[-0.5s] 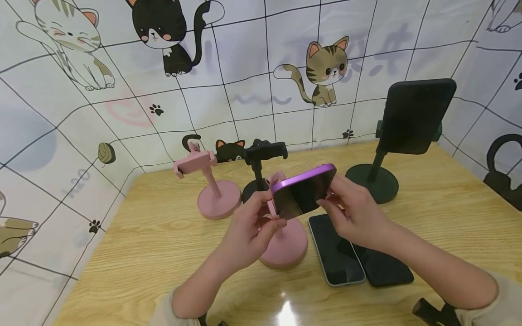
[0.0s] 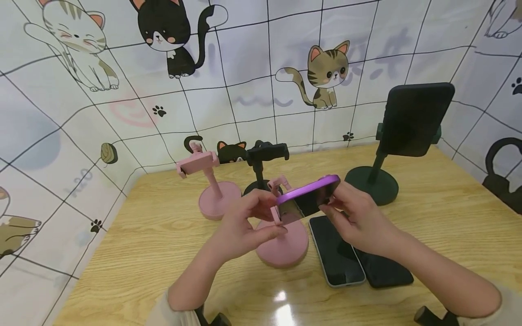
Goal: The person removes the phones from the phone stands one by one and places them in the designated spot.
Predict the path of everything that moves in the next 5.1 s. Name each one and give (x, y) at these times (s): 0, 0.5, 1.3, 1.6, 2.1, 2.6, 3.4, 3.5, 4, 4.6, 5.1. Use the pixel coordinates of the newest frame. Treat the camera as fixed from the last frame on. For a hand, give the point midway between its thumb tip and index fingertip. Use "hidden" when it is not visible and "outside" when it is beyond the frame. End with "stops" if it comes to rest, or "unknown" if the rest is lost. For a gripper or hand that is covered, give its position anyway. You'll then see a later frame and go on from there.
purple-edged smartphone: (305, 199) (304, 201) (291, 189) (290, 189) (289, 187) (296, 198) (313, 205) (313, 205) (328, 210) (386, 222) (418, 235)
pink phone stand: (281, 225) (280, 227) (278, 232) (278, 232) (278, 232) (277, 231) (277, 228) (277, 228) (282, 223) (288, 222) (301, 207)
left hand: (284, 218) (296, 200) (292, 212) (291, 212) (291, 212) (294, 216) (300, 208) (301, 207) (296, 188) (305, 191) (318, 180)
right hand: (320, 205) (304, 215) (278, 181) (277, 182) (276, 182) (278, 197) (305, 203) (305, 203) (324, 211) (363, 197) (388, 210)

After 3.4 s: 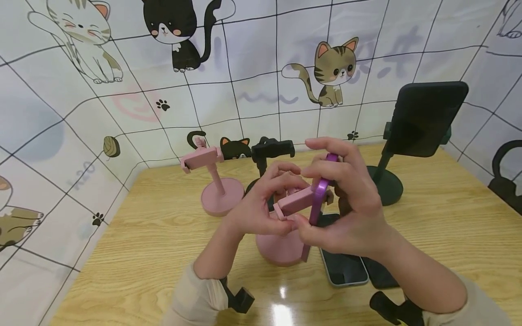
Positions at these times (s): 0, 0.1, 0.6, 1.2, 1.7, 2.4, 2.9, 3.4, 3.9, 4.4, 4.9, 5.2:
purple-edged smartphone: (320, 205) (321, 205) (339, 206) (395, 218) (426, 234) (428, 240) (421, 241) (420, 239) (419, 240) (419, 242) (420, 241) (424, 243)
pink phone stand: (282, 226) (282, 226) (288, 221) (294, 221) (308, 205) (327, 172) (320, 168) (321, 166) stops
left hand: (306, 207) (308, 206) (303, 187) (312, 189) (326, 179) (347, 151) (339, 140) (343, 134) (341, 136) (340, 133) (327, 146) (344, 166)
right hand: (312, 202) (312, 202) (333, 211) (370, 198) (393, 211) (396, 218) (391, 220) (391, 220) (391, 219) (390, 219) (395, 217) (410, 190)

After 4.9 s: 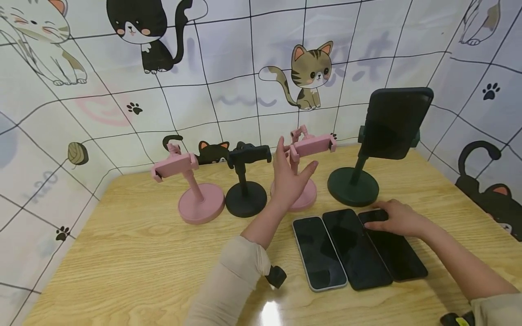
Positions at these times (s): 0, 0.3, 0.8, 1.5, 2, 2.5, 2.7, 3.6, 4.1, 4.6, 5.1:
black smartphone in dark case: (396, 124) (396, 124) (396, 123) (398, 146) (399, 143) (381, 154) (359, 165) (289, 202) (300, 225) (295, 233) (287, 229)
dark green phone stand: (359, 166) (359, 166) (363, 164) (363, 169) (366, 170) (343, 196) (322, 208) (266, 228) (264, 237) (256, 237) (256, 237)
left hand: (304, 149) (322, 169) (369, 148) (378, 152) (378, 145) (356, 161) (333, 173) (272, 205) (269, 215) (270, 207) (289, 217)
right hand: (372, 217) (385, 191) (395, 139) (395, 159) (392, 145) (377, 169) (353, 177) (286, 196) (289, 202) (310, 205) (272, 228)

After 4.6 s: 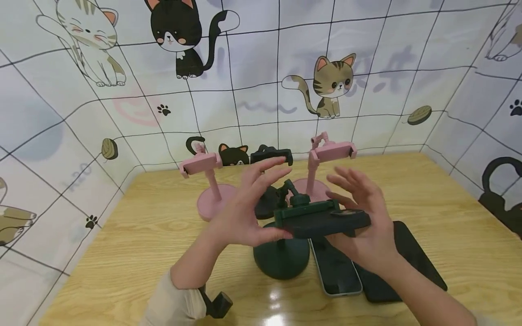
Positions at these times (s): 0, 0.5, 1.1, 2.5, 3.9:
black smartphone in dark case: (325, 225) (315, 222) (314, 199) (312, 194) (306, 184)
left hand: (296, 204) (312, 215) (305, 215) stops
right hand: (334, 204) (300, 222) (299, 184) (295, 182) (294, 182)

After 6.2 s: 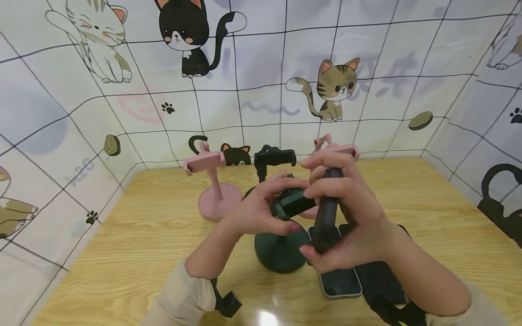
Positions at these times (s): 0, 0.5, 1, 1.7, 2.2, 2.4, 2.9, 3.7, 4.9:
black smartphone in dark case: (327, 212) (387, 213) (438, 244) (459, 259) (460, 264) (459, 264) (455, 264) (450, 263) (449, 264)
dark green phone stand: (282, 227) (289, 223) (321, 203) (390, 180) (384, 174) (381, 177) stops
left hand: (308, 207) (316, 200) (346, 181) (429, 169) (428, 166) (423, 168) (420, 157) (418, 144) (418, 143)
right hand: (318, 225) (369, 211) (417, 215) (433, 230) (431, 235) (429, 235) (423, 234) stops

